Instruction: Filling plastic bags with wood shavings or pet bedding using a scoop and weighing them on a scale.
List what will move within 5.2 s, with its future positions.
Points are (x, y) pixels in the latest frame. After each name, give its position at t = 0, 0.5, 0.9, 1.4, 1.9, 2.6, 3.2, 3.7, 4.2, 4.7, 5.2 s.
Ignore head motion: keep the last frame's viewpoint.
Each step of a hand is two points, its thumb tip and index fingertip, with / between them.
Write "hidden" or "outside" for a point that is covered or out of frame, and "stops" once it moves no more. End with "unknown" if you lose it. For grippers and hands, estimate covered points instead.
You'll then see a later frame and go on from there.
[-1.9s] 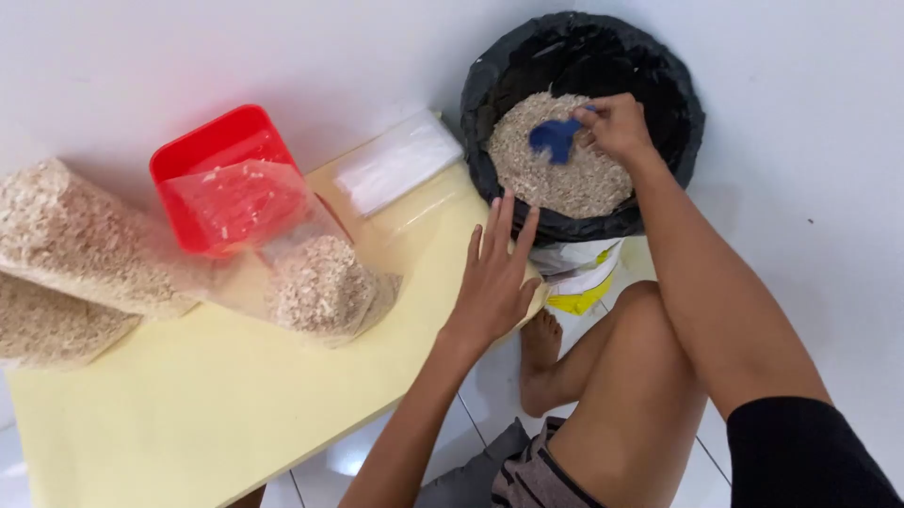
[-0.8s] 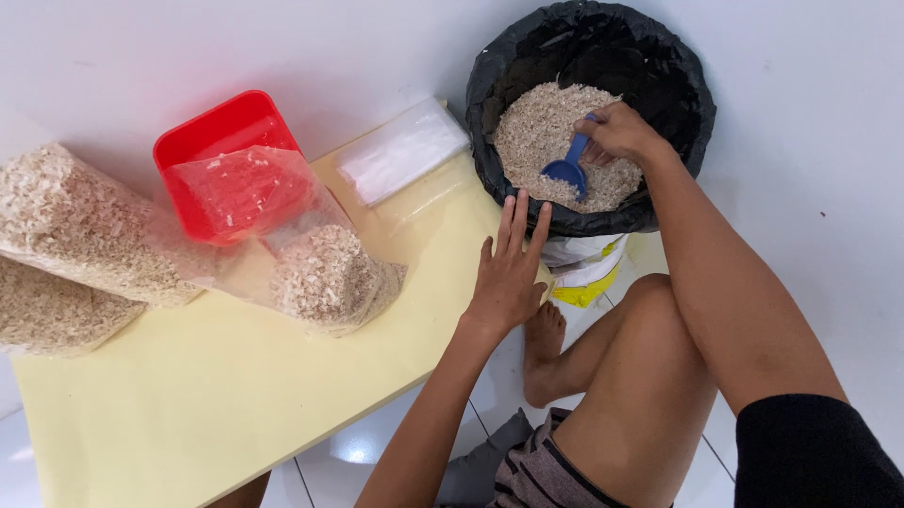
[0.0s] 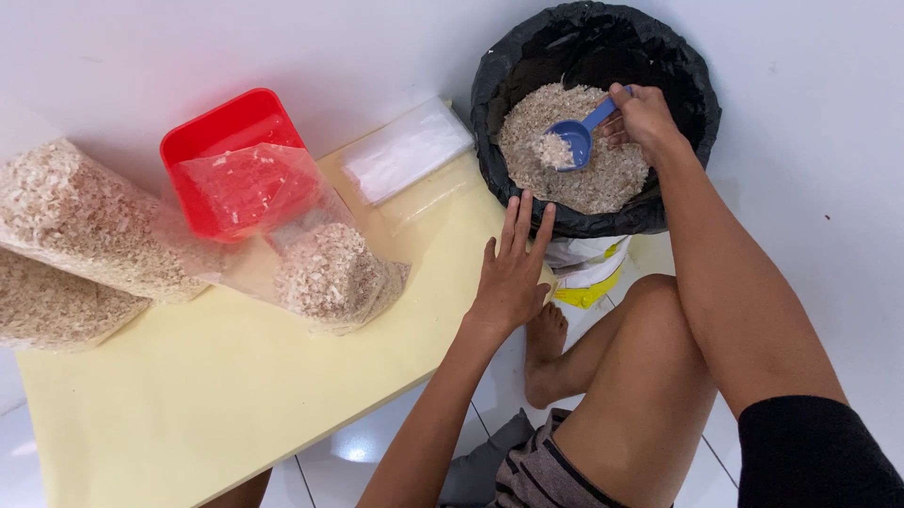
blue plastic scoop: (573, 141) (575, 122) (581, 114) (595, 38) (268, 100) (171, 211) (524, 20) (528, 152) (542, 132) (552, 130) (570, 126)
left hand: (541, 287)/(548, 207) (539, 285)/(547, 207) (536, 282)/(546, 207) (301, 323)/(256, 263) (159, 271)/(161, 266) (148, 285)/(145, 276) (379, 358)/(386, 354) (574, 261)/(534, 190) (571, 245)/(539, 188) (567, 246)/(533, 188) (564, 251)/(532, 188)
right hand: (616, 86)/(603, 108) (633, 77)/(611, 92) (639, 77)/(617, 88) outside/(652, 5) outside/(319, 14) (221, 172)/(200, 171) outside (555, 114)/(557, 119) (543, 119)/(545, 122) (610, 85)/(585, 111) (632, 83)/(606, 102)

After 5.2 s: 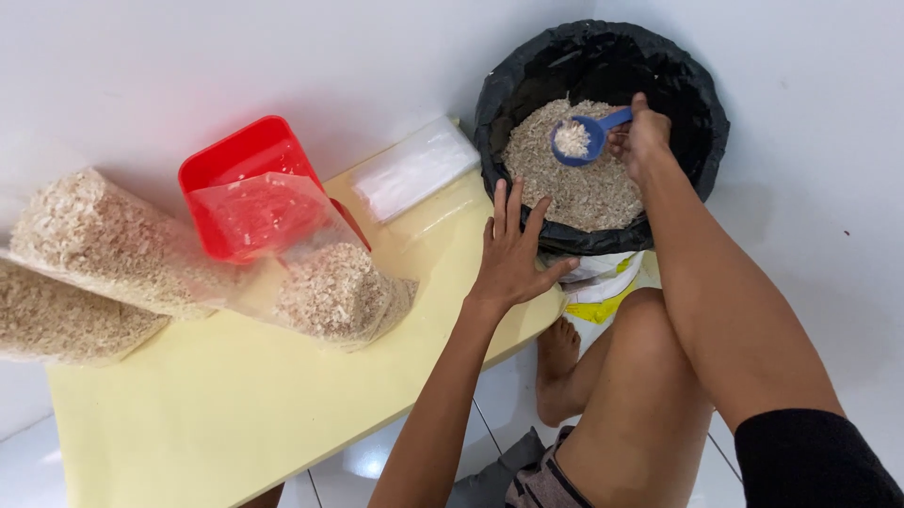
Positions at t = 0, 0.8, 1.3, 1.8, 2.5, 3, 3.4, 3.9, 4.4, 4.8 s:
blue plastic scoop: (582, 138) (576, 23) (278, 76) (196, 246) (453, 31) (548, 153) (564, 138) (538, 154) (563, 156) (569, 143)
left hand: (576, 263)/(543, 201) (327, 369)/(301, 342) (155, 335)/(100, 279) (151, 308)/(152, 281) (169, 307)/(159, 285) (496, 254)/(493, 210) (550, 279)/(551, 210) stops
right hand: (644, 95)/(617, 114) (679, 11)/(648, 7) (374, 4)/(352, 19) (223, 220)/(204, 214) outside (592, 106)/(585, 117) (595, 106)/(588, 120) (559, 122)/(554, 137) (615, 109)/(602, 127) (628, 102)/(611, 117)

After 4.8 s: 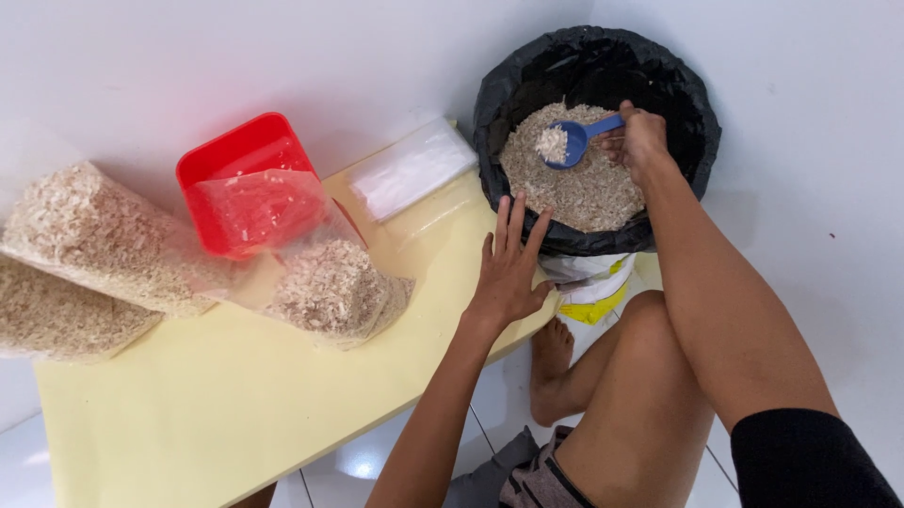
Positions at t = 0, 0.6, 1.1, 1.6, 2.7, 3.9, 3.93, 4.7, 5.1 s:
blue plastic scoop: (569, 143) (576, 130) (581, 117) (500, 41) (212, 237) (556, 132) (561, 126) (535, 164) (542, 157)
left hand: (547, 281)/(549, 206) (504, 320)/(484, 241) (284, 328)/(199, 266) (178, 312)/(112, 253) (154, 302)/(158, 289) (541, 300)/(547, 225) stops
right hand: (629, 102)/(611, 117) (642, 89)/(618, 103) (648, 82)/(620, 96) outside/(561, 7) (226, 200)/(222, 205) (584, 108)/(580, 119) (584, 110)/(581, 117) (550, 113)/(547, 137) (580, 94)/(564, 123)

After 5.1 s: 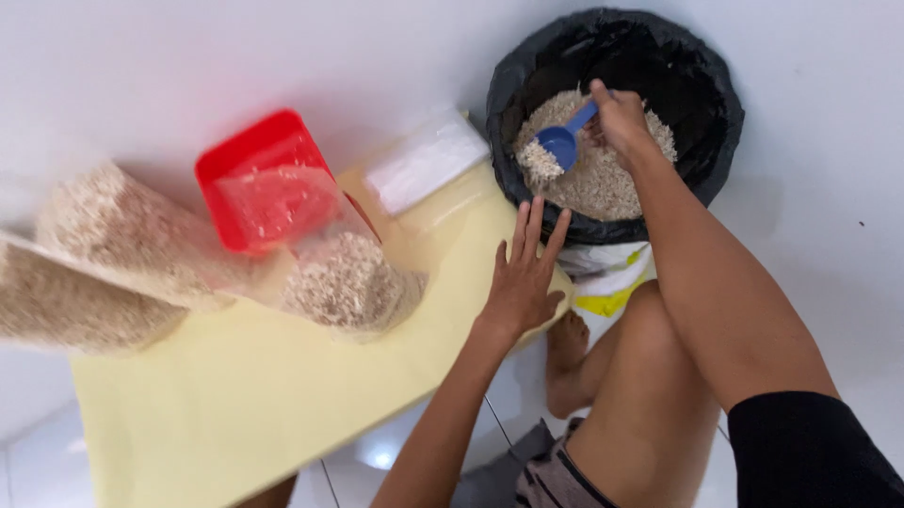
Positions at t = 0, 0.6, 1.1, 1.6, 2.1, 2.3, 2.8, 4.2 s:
blue plastic scoop: (558, 147) (579, 140) (591, 82) (385, 73) (207, 248) (188, 276) (271, 272) (574, 121)
left hand: (557, 296)/(563, 214) (556, 295)/(563, 214) (530, 289)/(524, 215) (169, 331)/(137, 282) (161, 311)/(165, 307) (162, 308)/(165, 306) (179, 310)/(181, 303) (551, 289)/(558, 215)
right hand: (597, 82)/(581, 112) (635, 83)/(607, 109) (678, 33)/(640, 55) outside/(447, 21) (241, 215)/(228, 213) (219, 265)/(212, 259) (280, 261)/(298, 265) (593, 108)/(591, 110)

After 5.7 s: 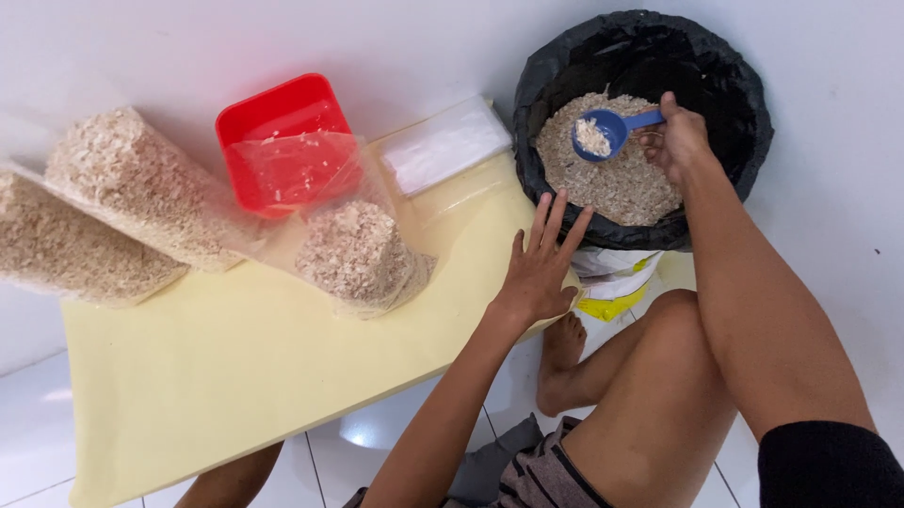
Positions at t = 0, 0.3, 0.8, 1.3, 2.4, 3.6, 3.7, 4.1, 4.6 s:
blue plastic scoop: (605, 133) (617, 106) (504, 3) (276, 201) (276, 198) (628, 102) (622, 120) (627, 176) (609, 165)
left hand: (570, 292)/(586, 210) (560, 273)/(572, 208) (309, 290)/(284, 248) (223, 264)/(221, 237) (188, 265)/(179, 274) (577, 283)/(585, 209) stops
right hand: (672, 93)/(648, 114) (699, 63)/(665, 83) outside (309, 149)/(303, 156) (308, 151)/(299, 156) (638, 95)/(640, 92) (638, 119)/(635, 110) (631, 142)/(630, 157) (650, 100)/(639, 126)

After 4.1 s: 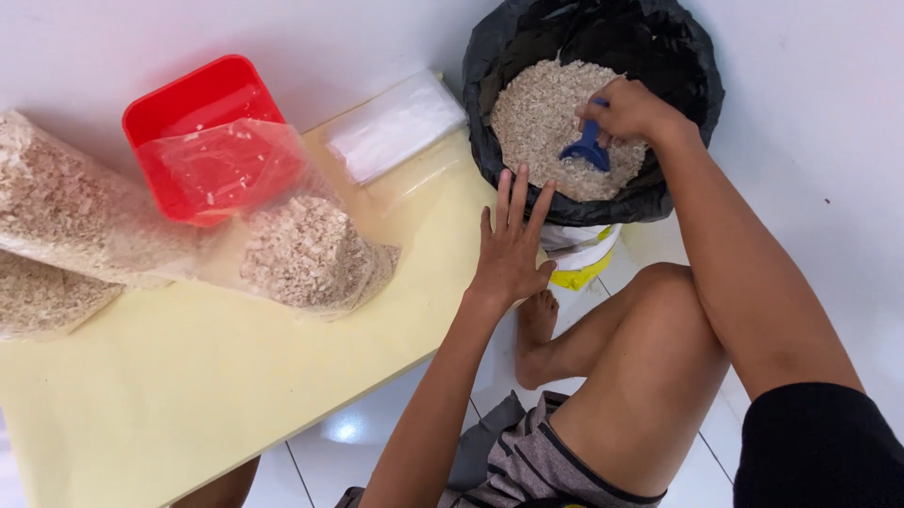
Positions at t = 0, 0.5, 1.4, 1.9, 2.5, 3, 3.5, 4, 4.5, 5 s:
blue plastic scoop: (588, 148) (569, 138) (573, 92) (466, 113) (162, 173) (180, 258) (203, 266) (146, 244) outside (565, 140)
left hand: (551, 265)/(548, 183) (552, 266)/(549, 182) (549, 263)/(536, 181) (239, 363)/(200, 309) (98, 324)/(84, 300) (91, 310)/(82, 309) (100, 330)/(94, 324) (117, 319)/(115, 310) (103, 317)/(75, 269) (313, 326)/(246, 271)
right hand: (588, 113)/(589, 128) (603, 66)/(594, 96) (631, 20)/(611, 48) unknown

